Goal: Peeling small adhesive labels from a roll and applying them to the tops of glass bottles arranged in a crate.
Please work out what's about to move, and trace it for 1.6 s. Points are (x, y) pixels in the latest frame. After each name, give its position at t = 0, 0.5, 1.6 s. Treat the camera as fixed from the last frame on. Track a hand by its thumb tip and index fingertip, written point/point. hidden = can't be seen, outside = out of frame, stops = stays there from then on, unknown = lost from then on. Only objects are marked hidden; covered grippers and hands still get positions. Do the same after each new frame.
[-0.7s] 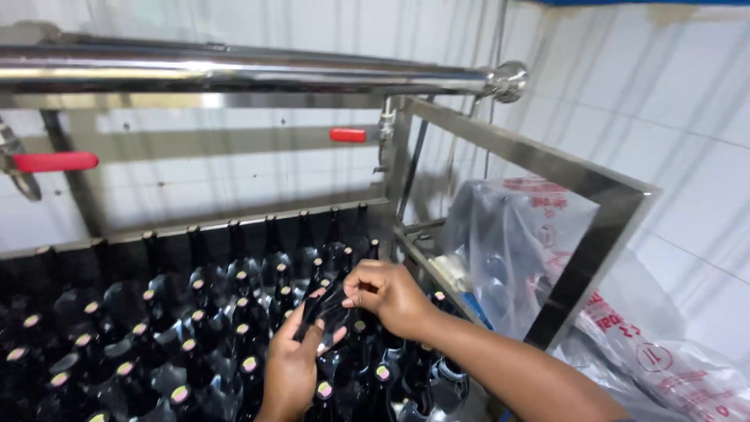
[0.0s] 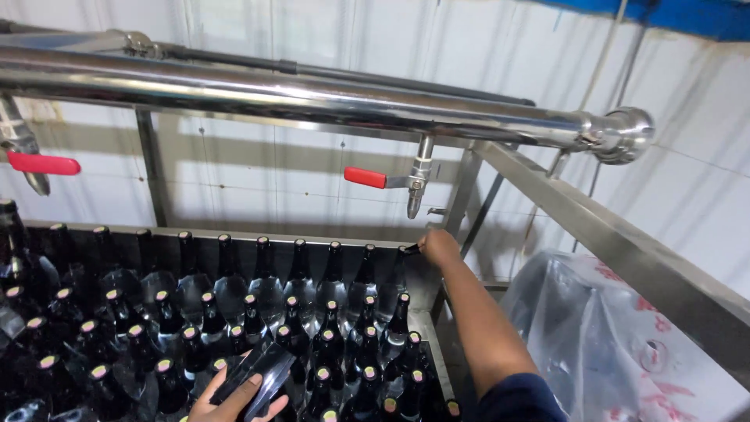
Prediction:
stack of black plastic sleeves: (254, 377) (255, 402) (262, 417)
left hand: (258, 381)/(252, 359) (258, 400)/(241, 383) (262, 416)/(237, 403)
right hand: (427, 250)/(421, 255) (415, 244)/(409, 243) (396, 255)/(419, 224)

